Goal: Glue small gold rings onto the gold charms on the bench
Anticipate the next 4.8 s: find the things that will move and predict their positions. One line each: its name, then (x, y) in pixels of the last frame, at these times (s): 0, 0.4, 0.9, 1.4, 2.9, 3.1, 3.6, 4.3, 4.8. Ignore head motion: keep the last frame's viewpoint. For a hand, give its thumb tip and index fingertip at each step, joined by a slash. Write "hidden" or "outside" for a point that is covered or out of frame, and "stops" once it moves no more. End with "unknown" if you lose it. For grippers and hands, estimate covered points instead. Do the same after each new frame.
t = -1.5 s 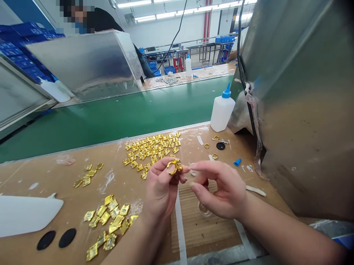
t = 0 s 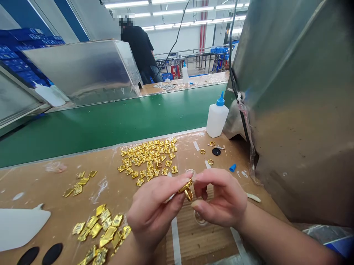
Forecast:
gold charm with ring attached: (187, 188) (188, 185) (190, 167) (191, 151) hidden hidden hidden hidden hidden
thin glue applicator stick: hidden hidden hidden (193, 180) hidden hidden hidden (196, 172) (197, 169)
left hand: (181, 193)/(187, 181) (184, 190)/(189, 180) (184, 184)/(183, 164) (141, 179)/(145, 169) (145, 195)/(141, 197) (173, 171)/(179, 170) (191, 179)/(186, 173) (193, 181)/(185, 166) (176, 168)/(180, 157)
right hand: (194, 210)/(194, 180) (188, 202)/(190, 197) (194, 166)/(194, 175) (191, 150)/(197, 157) (196, 166)/(204, 173) (195, 173)/(206, 180) (193, 173)/(200, 178) (199, 167)/(209, 171) (200, 163)/(210, 170)

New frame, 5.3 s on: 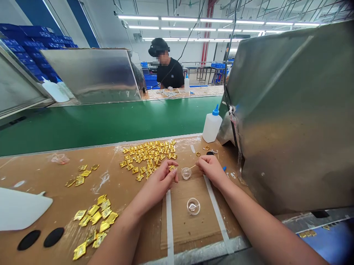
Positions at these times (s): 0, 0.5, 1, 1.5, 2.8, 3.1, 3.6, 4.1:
square gold charm: (172, 168) (180, 186) stops
thin glue applicator stick: (193, 167) (192, 170) (185, 183) stops
left hand: (178, 169)/(179, 166) (187, 192)/(185, 187) (188, 194)/(185, 187) (189, 194)/(185, 187) stops
right hand: (196, 163)/(204, 168) (195, 166)/(204, 171) (189, 176)/(198, 181) (189, 176)/(199, 180) (188, 178)/(197, 182) (190, 180)/(198, 183) (187, 180)/(196, 184) (186, 180)/(195, 184)

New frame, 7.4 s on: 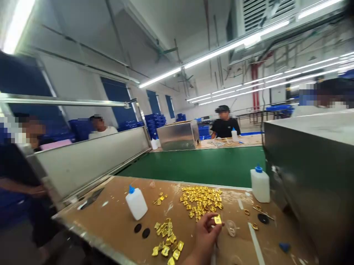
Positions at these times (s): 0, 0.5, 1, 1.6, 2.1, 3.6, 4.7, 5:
square gold charm: (218, 219) (211, 211) (211, 202) (213, 205) (212, 205) (215, 208) (217, 222) (217, 223)
small gold ring: hidden hidden (242, 248) (227, 193) (222, 193) (221, 200) (215, 215) (215, 217)
left hand: (221, 223)/(216, 215) (215, 215)/(214, 208) (212, 204)/(213, 196) (214, 209)/(214, 202) (214, 210)/(213, 201) (217, 209)/(219, 204) (213, 221)/(222, 228) (213, 222)/(219, 229)

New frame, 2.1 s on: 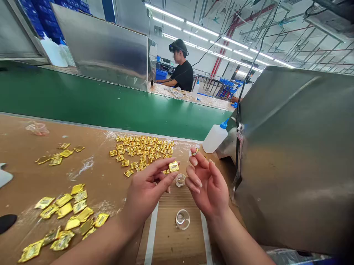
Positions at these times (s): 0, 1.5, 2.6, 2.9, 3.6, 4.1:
square gold charm: (174, 166) (177, 169) (183, 196) (183, 198) (181, 184) (181, 182)
small gold ring: (195, 152) (190, 160) (182, 187) (181, 189) (183, 176) (182, 175)
left hand: (176, 173)/(175, 160) (181, 173)/(181, 164) (181, 199)/(187, 199) (179, 200)/(182, 200) (183, 186)/(183, 180) (182, 183)/(182, 175)
right hand: (208, 160)/(192, 151) (195, 169)/(187, 161) (177, 202)/(174, 193) (177, 204)/(173, 194) (182, 183)/(178, 179) (183, 180)/(178, 175)

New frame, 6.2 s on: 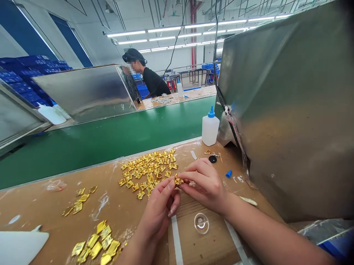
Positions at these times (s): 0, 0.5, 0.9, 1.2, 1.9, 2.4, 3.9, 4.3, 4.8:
small gold ring: (177, 177) (179, 182) (181, 187) (181, 192) (183, 193) (178, 193) hidden hidden hidden
left hand: (176, 180)/(181, 190) (174, 186)/(173, 173) (175, 192)/(179, 177) (175, 194)/(180, 181) (173, 197)/(178, 183) (171, 193)/(177, 183) (129, 253)/(124, 248) (137, 238)/(133, 239) (187, 185)/(186, 177)
right hand: (182, 182)/(178, 178) (181, 176)/(181, 181) (179, 186)/(180, 183) (180, 188)/(180, 188) (182, 188)/(181, 190) (180, 187)/(179, 191) (195, 159)/(191, 156) (194, 159)/(191, 159) (194, 178)/(206, 186)

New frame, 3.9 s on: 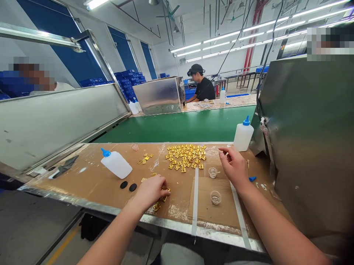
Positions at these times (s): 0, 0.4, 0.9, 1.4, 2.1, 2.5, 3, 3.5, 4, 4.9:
square gold charm: hidden hidden hidden hidden hidden (200, 160) (203, 163) (208, 168) (208, 168) (205, 165)
left hand: (167, 193)/(165, 190) (172, 188)/(170, 187) (210, 170)/(211, 166) (212, 176)/(209, 170) (202, 161)/(206, 161) (203, 162)/(204, 157) (207, 165)/(207, 161) (211, 171)/(212, 166) (211, 171)/(212, 166) (208, 168)/(208, 162)
right hand: (220, 152)/(218, 151) (220, 153)/(218, 153) (217, 169)/(226, 178) (216, 169)/(222, 175) (217, 165)/(225, 167) (219, 162)/(227, 166) (221, 161)/(228, 165) (218, 162)/(225, 168) stops

